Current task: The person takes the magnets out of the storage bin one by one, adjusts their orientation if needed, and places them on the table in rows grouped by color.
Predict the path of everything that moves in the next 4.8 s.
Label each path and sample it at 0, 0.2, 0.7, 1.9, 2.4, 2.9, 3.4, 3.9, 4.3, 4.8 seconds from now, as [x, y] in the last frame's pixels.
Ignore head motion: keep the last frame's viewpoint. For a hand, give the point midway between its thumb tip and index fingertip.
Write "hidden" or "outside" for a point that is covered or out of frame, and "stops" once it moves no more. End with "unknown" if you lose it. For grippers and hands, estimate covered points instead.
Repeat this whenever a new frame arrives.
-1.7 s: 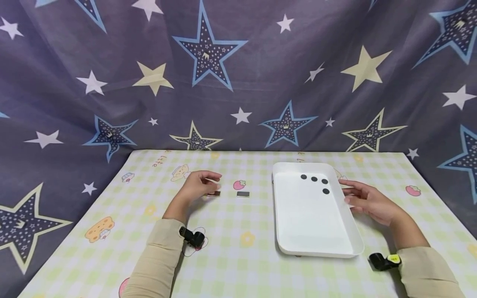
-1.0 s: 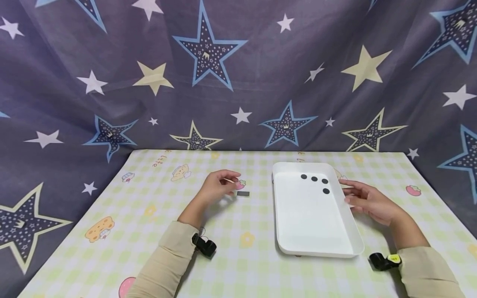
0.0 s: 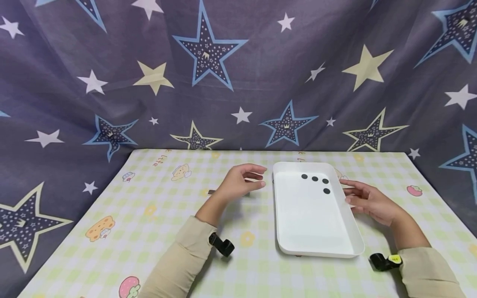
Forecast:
left hand: [259, 177] [264, 176] [279, 173] [307, 176] [313, 179] [316, 184] [317, 189] [318, 193] stops

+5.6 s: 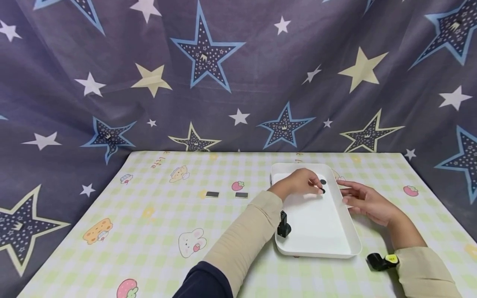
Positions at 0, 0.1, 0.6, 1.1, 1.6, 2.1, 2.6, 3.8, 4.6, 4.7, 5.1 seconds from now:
round black magnet: [323, 191] [324, 190] [323, 191] [317, 187] [306, 184] [297, 184] [286, 185] [262, 197] [253, 208] [252, 209] [250, 211]
left hand: [314, 190] [315, 189] [314, 189] [308, 186] [298, 184] [290, 183] [279, 185] [255, 197] [246, 208] stops

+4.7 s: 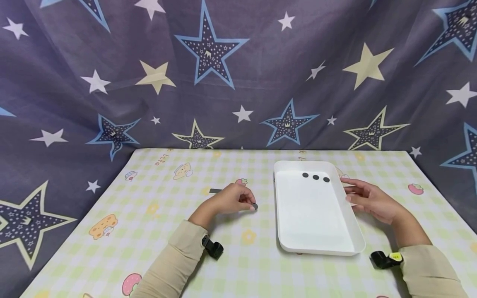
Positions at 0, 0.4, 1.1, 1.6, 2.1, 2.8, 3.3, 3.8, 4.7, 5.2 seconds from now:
left hand: [248, 206] [247, 208] [249, 202] [250, 197] [254, 194] [268, 191] [280, 186] [289, 179] [299, 172] [302, 171]

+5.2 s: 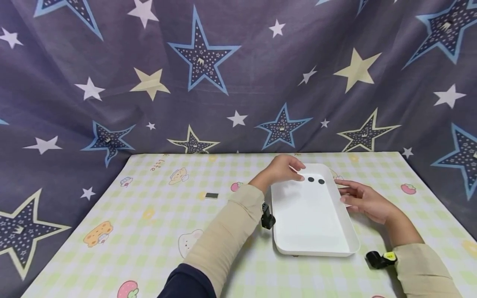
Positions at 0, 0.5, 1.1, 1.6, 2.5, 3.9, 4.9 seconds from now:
round black magnet: [300, 177] [300, 177] [300, 177] [301, 181] [304, 178] [296, 173] [283, 177]
left hand: [297, 173] [298, 175] [295, 177] [296, 181] [298, 179] [292, 172] [280, 176]

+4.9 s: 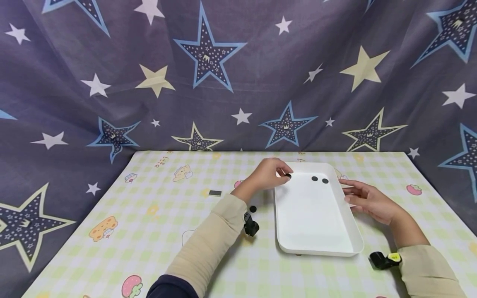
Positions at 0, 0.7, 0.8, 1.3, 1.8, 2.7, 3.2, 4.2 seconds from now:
round black magnet: [288, 175] [277, 179] [275, 180] [265, 184] [255, 185] [238, 197] [235, 204] [233, 209]
left hand: [284, 175] [273, 179] [271, 179] [262, 183] [251, 184] [234, 197] [231, 204] [230, 203]

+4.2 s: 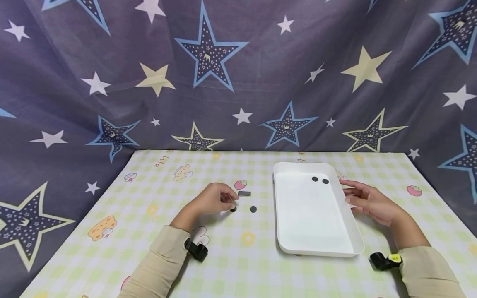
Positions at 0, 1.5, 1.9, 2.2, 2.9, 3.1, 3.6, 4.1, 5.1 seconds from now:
left hand: [230, 203] [249, 193] [259, 191] [268, 187] [286, 177] [291, 174] [303, 172] [311, 171] [307, 178]

